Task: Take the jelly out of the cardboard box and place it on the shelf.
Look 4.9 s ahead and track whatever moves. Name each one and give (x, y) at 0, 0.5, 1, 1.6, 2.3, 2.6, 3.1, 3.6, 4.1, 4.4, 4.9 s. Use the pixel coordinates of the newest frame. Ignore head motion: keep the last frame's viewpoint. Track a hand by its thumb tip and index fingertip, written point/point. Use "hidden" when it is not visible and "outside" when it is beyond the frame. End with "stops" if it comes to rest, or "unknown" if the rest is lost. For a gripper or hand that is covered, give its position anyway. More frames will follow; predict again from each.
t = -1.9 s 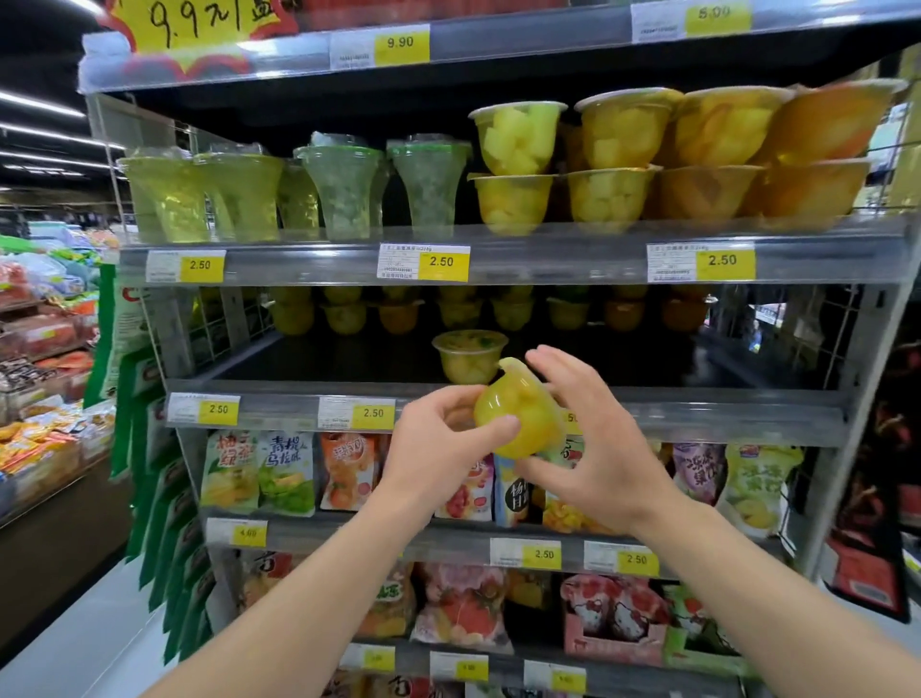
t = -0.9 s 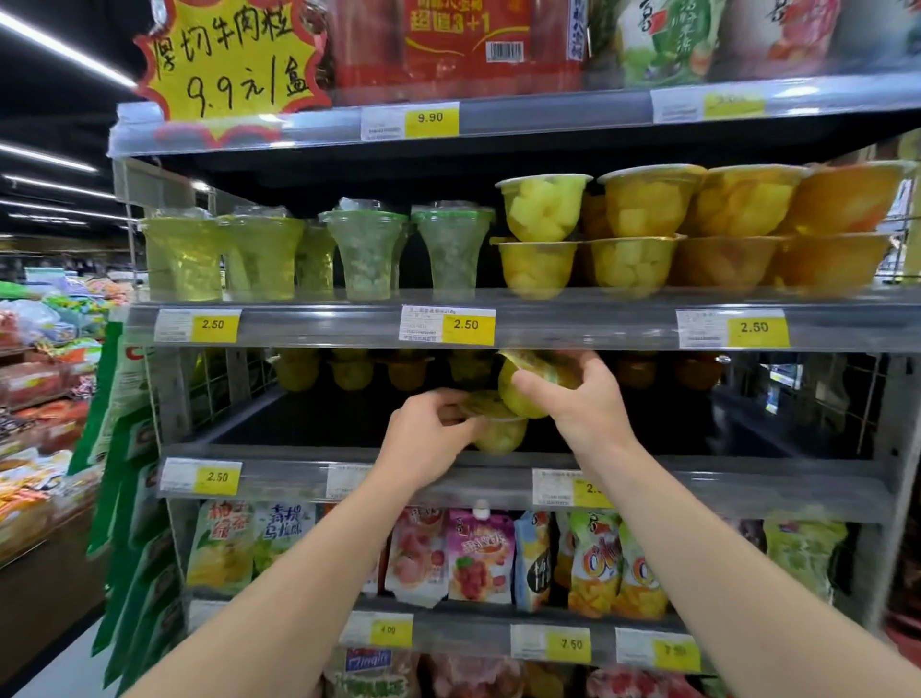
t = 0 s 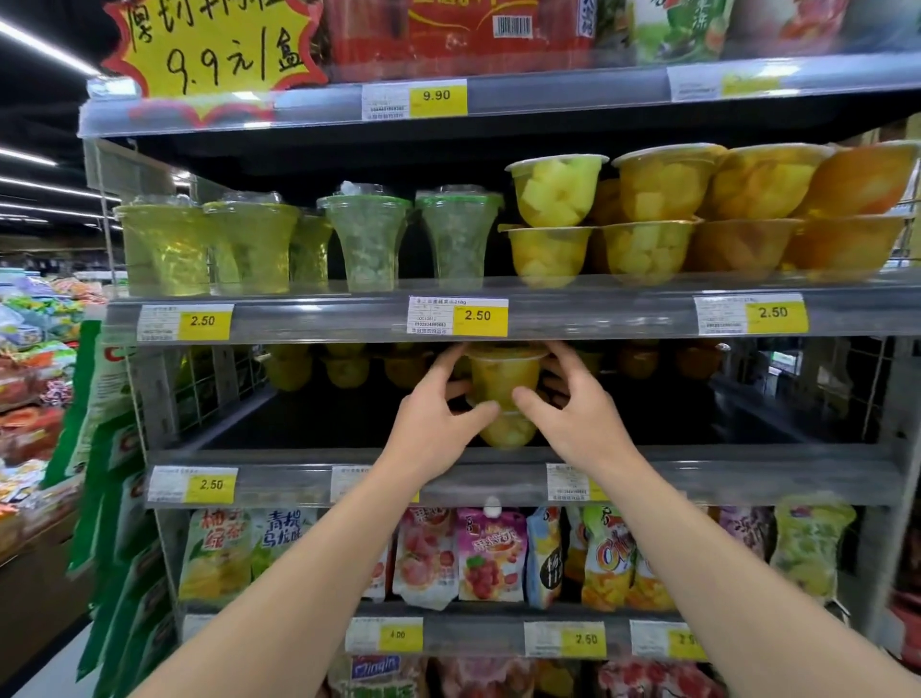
yellow fruit jelly cup: (505, 374) (591, 369) (755, 362) (772, 352) (781, 353) stops
yellow fruit jelly cup: (507, 426) (590, 418) (748, 410) (763, 394) (774, 395) stops
left hand: (496, 401)/(472, 339) (586, 404)/(554, 338) (782, 393)/(708, 338) (804, 383)/(724, 327) (775, 407)/(730, 354) (732, 571)/(701, 504) outside outside outside outside outside
right hand: (513, 391)/(530, 335) (599, 408)/(625, 332) (760, 396)/(782, 337) (797, 384)/(805, 341) (820, 436)/(827, 400) (769, 611)/(778, 527) outside outside outside outside outside

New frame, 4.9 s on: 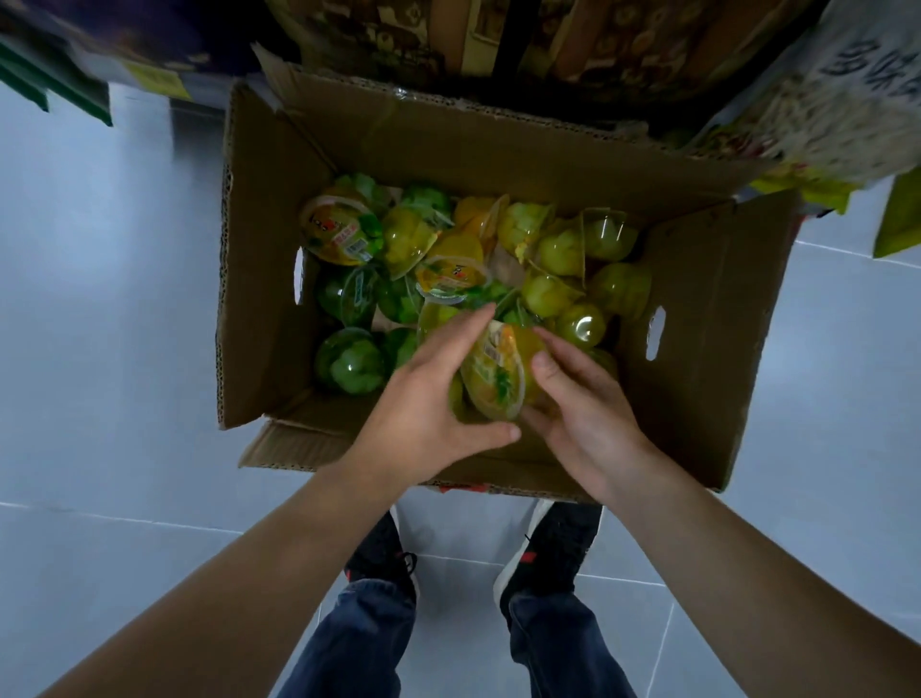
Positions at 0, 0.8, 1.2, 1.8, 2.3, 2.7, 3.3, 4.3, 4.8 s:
yellow fruit jelly cup: (502, 370) (363, 307) (359, 303) hidden hidden hidden hidden hidden hidden
left hand: (515, 428)/(489, 303) (389, 342)/(341, 260) (387, 342)/(338, 260) unknown
right hand: (535, 360)/(523, 331) (415, 307)/(456, 215) (438, 299)/(480, 214) unknown

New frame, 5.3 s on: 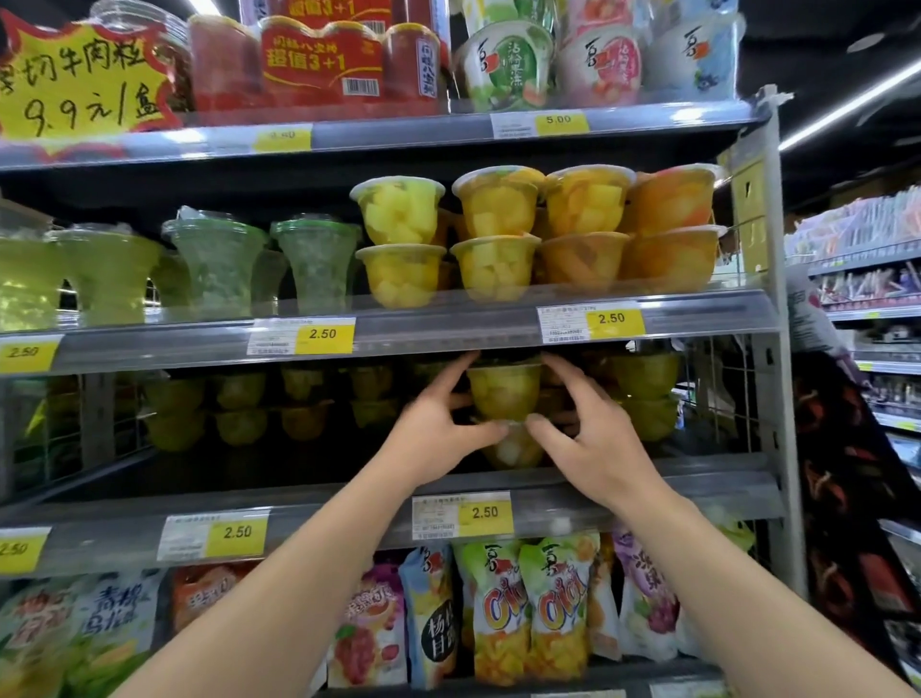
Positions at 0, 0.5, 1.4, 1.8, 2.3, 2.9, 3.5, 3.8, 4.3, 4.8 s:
yellow fruit jelly cup: (505, 389) (546, 380) (570, 380) stops
orange-yellow fruit jelly cup: (514, 443) (553, 431) (578, 419) stops
left hand: (509, 423)/(481, 350) (551, 418)/(520, 357) (546, 479)/(507, 412) outside unknown
right hand: (524, 416)/(541, 352) (567, 412)/(587, 351) (613, 509)/(618, 447) outside unknown

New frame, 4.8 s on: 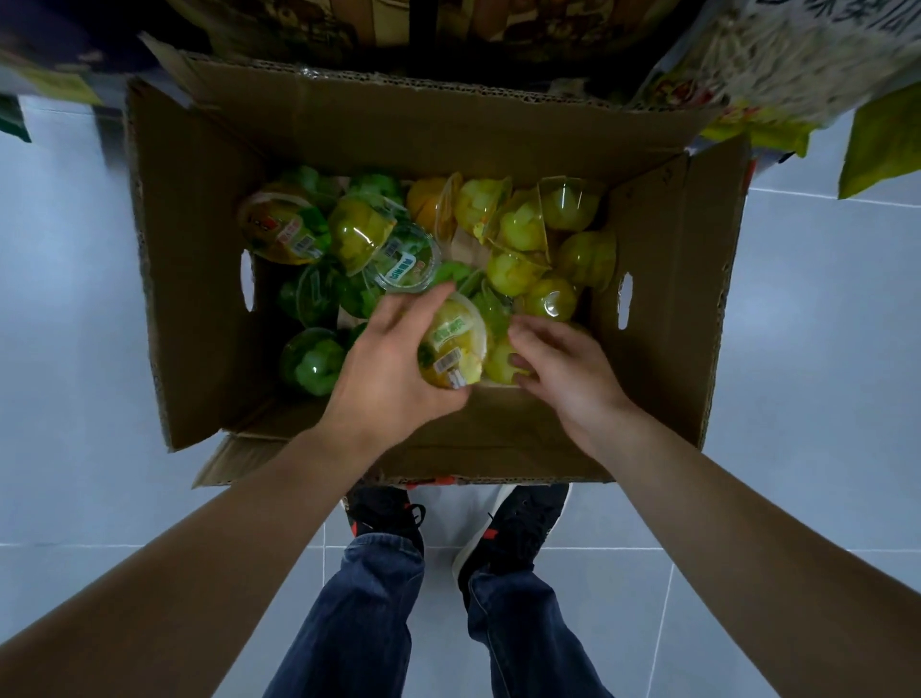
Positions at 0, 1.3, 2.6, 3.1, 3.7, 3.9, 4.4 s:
yellow fruit jelly cup: (452, 341) (361, 384) hidden hidden hidden hidden hidden
left hand: (464, 391)/(446, 280) (414, 472)/(324, 255) unknown
right hand: (509, 328)/(509, 316) (730, 372)/(720, 348) unknown

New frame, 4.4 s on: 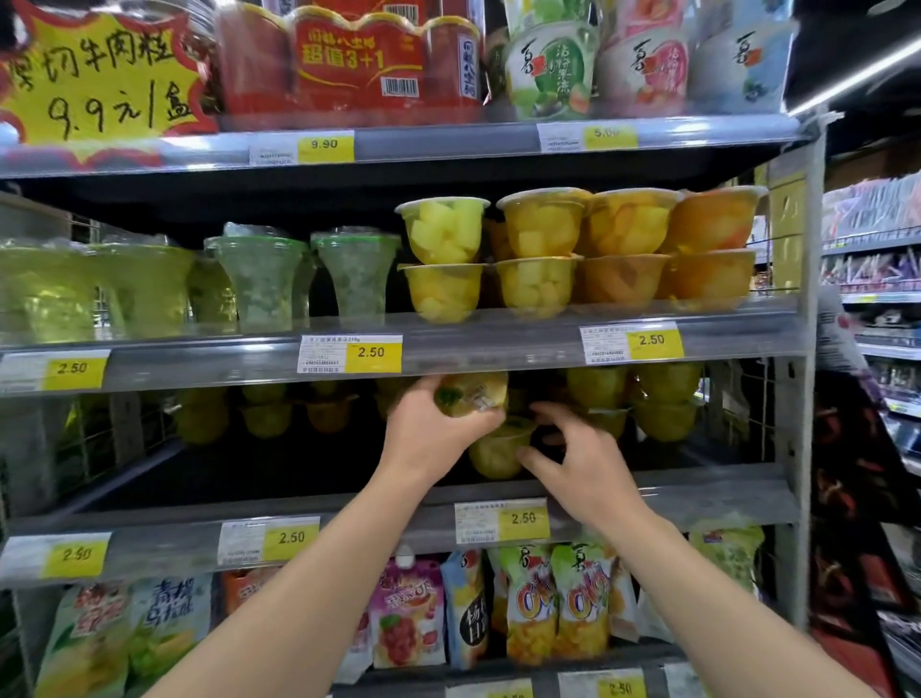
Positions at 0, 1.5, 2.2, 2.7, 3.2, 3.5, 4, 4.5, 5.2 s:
yellow fruit jelly cup: (471, 394) (511, 389) (521, 390) stops
yellow fruit jelly cup: (499, 448) (520, 430) (528, 430) stops
left hand: (503, 412)/(474, 373) (514, 418)/(486, 358) (517, 430)/(461, 377) outside/(422, 687) outside outside outside outside outside
right hand: (517, 447)/(529, 402) (548, 430)/(557, 374) (591, 486)/(598, 430) outside/(575, 677) outside outside outside outside outside

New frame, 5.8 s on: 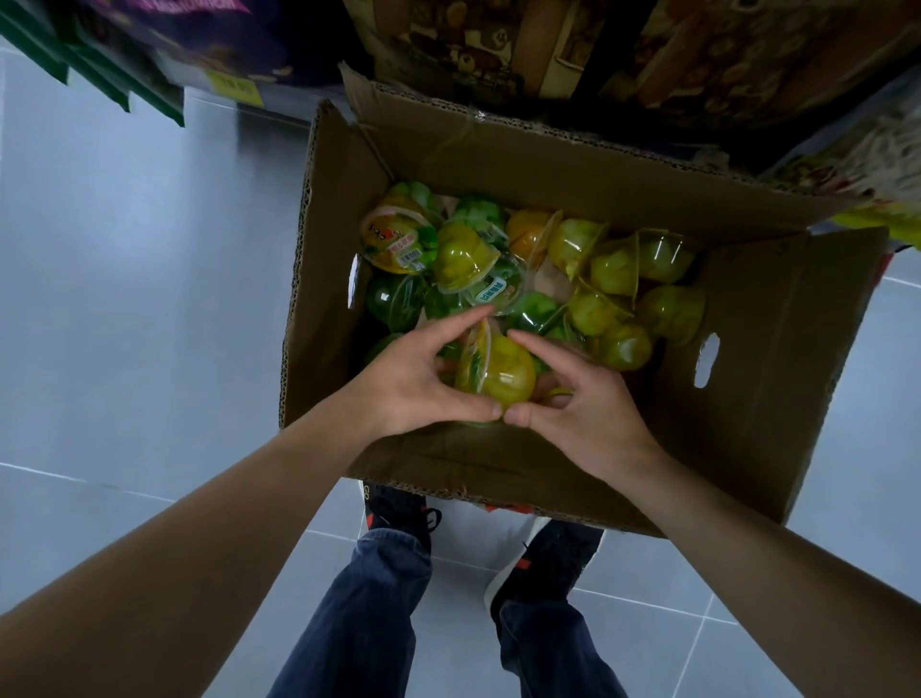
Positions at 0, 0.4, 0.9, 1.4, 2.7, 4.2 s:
yellow fruit jelly cup: (497, 367) (413, 320) (413, 318) (440, 462) hidden hidden
yellow fruit jelly cup: (463, 255) (463, 255) (490, 262) hidden hidden hidden
left hand: (498, 417)/(498, 308) (434, 343)/(391, 279) (434, 345)/(390, 280) unknown
right hand: (503, 414)/(508, 327) (447, 306)/(489, 246) (474, 300)/(520, 245) outside unknown

